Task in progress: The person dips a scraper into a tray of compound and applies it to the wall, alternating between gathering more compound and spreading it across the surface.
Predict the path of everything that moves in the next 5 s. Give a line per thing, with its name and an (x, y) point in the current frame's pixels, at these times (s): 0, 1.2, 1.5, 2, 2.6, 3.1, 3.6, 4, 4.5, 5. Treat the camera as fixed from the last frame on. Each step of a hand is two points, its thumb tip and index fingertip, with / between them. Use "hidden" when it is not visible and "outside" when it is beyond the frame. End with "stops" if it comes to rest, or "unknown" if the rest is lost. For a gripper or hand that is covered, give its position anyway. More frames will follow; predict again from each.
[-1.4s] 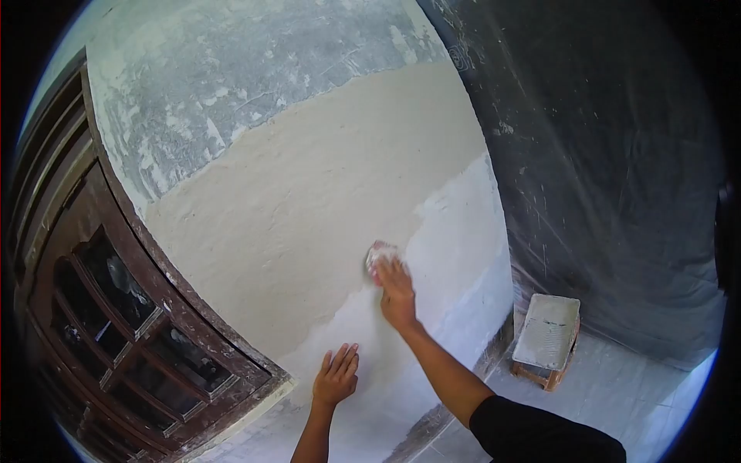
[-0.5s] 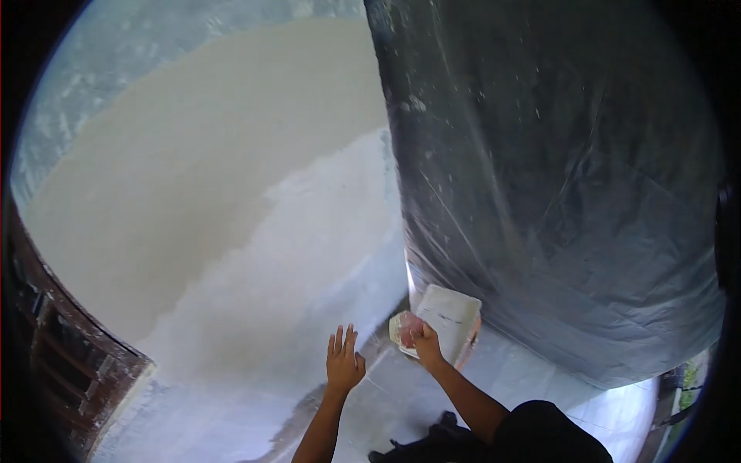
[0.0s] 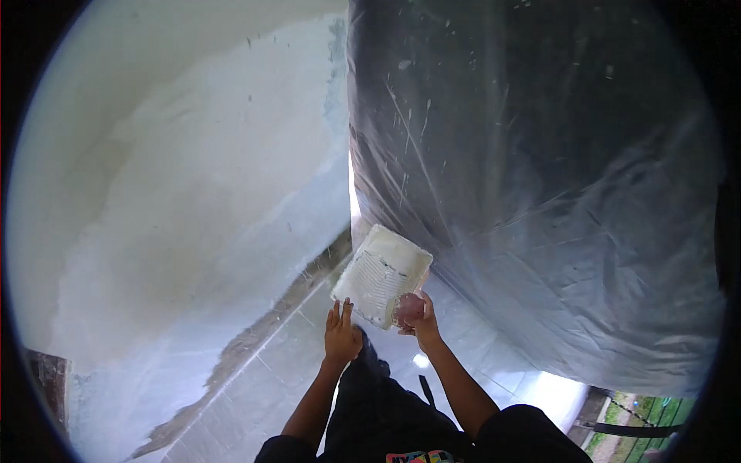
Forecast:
red plastic scraper: (408, 309) (365, 259) (364, 259) (391, 282) (374, 277) (371, 260) (400, 282) (402, 287) (382, 289) (363, 268)
left hand: (354, 329)/(349, 305) (359, 303)/(356, 288) (361, 303)/(357, 289) (361, 303)/(357, 288) (361, 308)/(357, 295) (363, 308)/(357, 294) (363, 306)/(357, 292) (361, 308)/(355, 295) stops
right hand: (403, 320)/(416, 294) (377, 264)/(364, 256) (374, 262)/(363, 257) (397, 288)/(389, 281) (380, 281)/(373, 277) (379, 262)/(371, 259) (405, 284)/(398, 282) (405, 289)/(401, 286) (383, 293)/(379, 289) (370, 269)/(363, 269)

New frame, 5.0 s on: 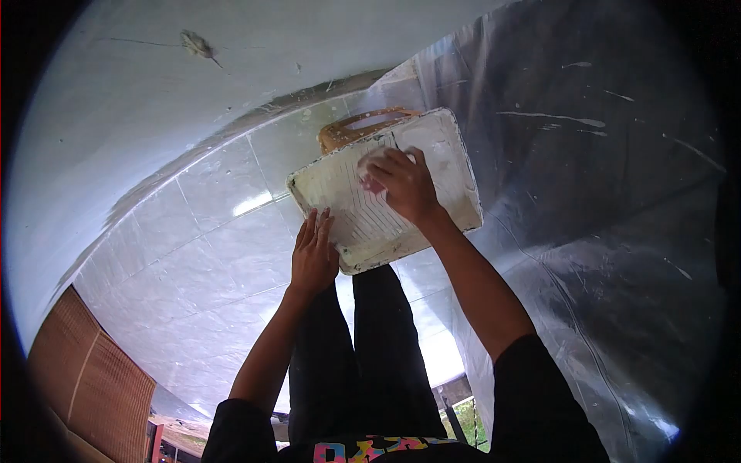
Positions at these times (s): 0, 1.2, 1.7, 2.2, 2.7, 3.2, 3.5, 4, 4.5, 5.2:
red plastic scraper: (374, 170) (468, 301) hidden hidden hidden hidden hidden hidden hidden hidden
left hand: (328, 246)/(329, 216) (281, 326)/(250, 290) unknown
right hand: (384, 181)/(373, 174) (485, 320)/(456, 261) unknown

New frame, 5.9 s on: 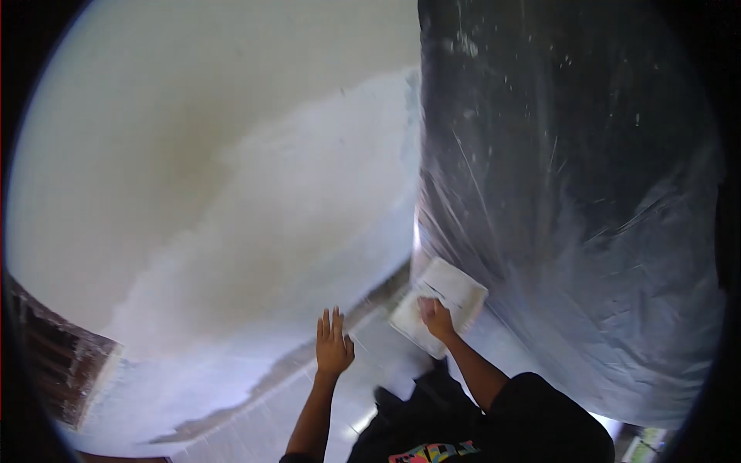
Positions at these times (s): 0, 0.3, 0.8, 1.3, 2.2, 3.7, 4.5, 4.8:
red plastic scraper: (425, 308) (466, 307) (453, 289) (439, 280) (431, 305) (446, 302) (395, 225) (303, 162)
left hand: (346, 338)/(341, 314) (416, 338)/(409, 318) (435, 338)/(427, 325) (431, 328)/(424, 316) (431, 333)/(424, 322) (416, 328)/(405, 313) (342, 309)/(333, 287) (262, 303)/(260, 280)
right hand: (424, 309)/(427, 300) (464, 311)/(467, 295) (457, 291)/(449, 278) (445, 283)/(435, 271) (438, 309)/(425, 305) (452, 306)/(446, 289) (403, 234)/(404, 204) (305, 174)/(326, 133)

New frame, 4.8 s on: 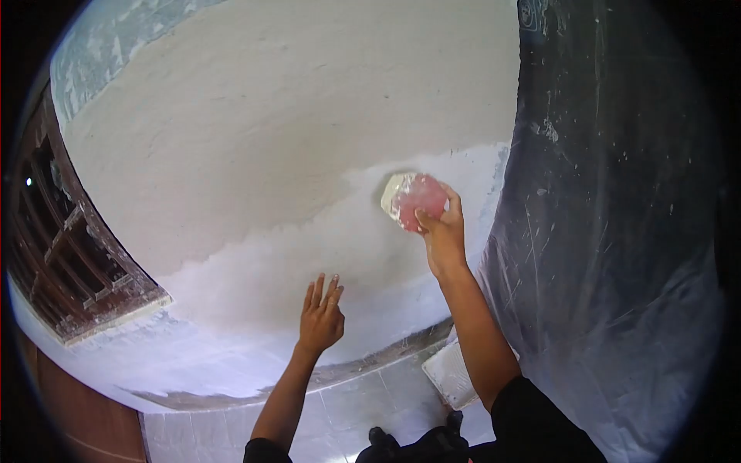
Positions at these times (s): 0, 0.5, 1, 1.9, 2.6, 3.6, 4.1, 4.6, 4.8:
red plastic scraper: (415, 201) (353, 194) (360, 209) (362, 193) (358, 230) (387, 307) (383, 294) (382, 240) (367, 199)
left hand: (334, 309)/(341, 288) (285, 288)/(295, 268) (286, 287)/(295, 269) (273, 289)/(286, 272) stops
right hand: (416, 212)/(437, 184) (366, 219)/(357, 193) (362, 231)/(353, 205) (366, 226)/(355, 198) (363, 251)/(350, 232) (382, 313)/(389, 301) (377, 294)/(383, 282) (379, 256)/(385, 237) (373, 226)/(372, 200)

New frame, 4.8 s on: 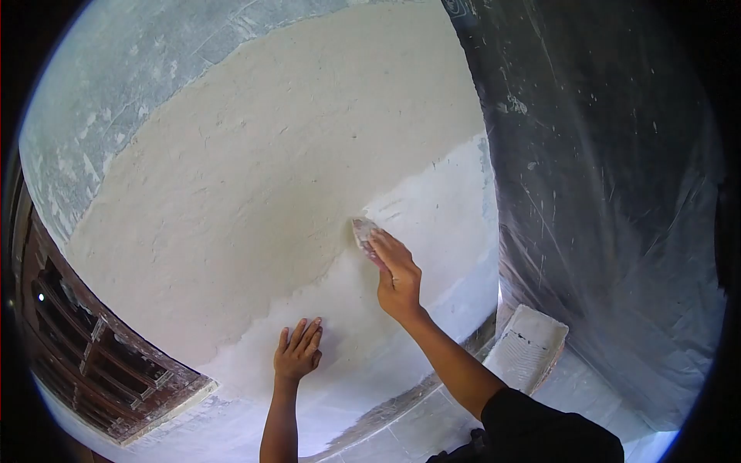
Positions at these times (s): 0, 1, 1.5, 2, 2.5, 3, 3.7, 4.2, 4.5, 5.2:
red plastic scraper: (368, 240) (366, 258) (357, 306) (333, 330) (315, 328) (316, 324) (369, 363) (514, 361) (537, 362) (529, 331)
left hand: (311, 344)/(317, 328) (311, 345)/(317, 330) (311, 346)/(317, 329) (298, 359)/(304, 341) (288, 364)/(292, 347) (288, 363)/(292, 346) (314, 376)/(315, 358) (477, 380)/(481, 361) (505, 380)/(506, 362) (505, 383)/(507, 366)
right hand: (383, 262)/(373, 239) (373, 277)/(358, 261) (365, 323)/(347, 311) (343, 348)/(329, 334) (325, 347)/(308, 331) (326, 345)/(311, 331) (382, 379)/(373, 363) (517, 353)/(515, 358) (539, 362)/(537, 354) (533, 335)/(531, 326)

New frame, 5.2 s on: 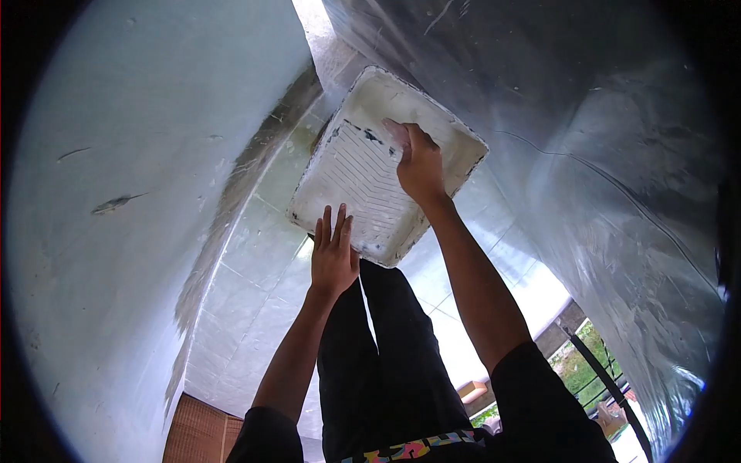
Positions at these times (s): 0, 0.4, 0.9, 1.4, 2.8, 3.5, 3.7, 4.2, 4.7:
red plastic scraper: (397, 138) (384, 132) (371, 167) (376, 197) hidden hidden hidden hidden hidden
left hand: (349, 248)/(348, 216) (346, 243)/(347, 212) (340, 245)/(343, 213) (338, 251)/(338, 222) (173, 459)/(129, 457) unknown
right hand: (406, 148)/(402, 126) (390, 154)/(382, 129) (384, 184)/(374, 169) (389, 217)/(378, 197) unknown

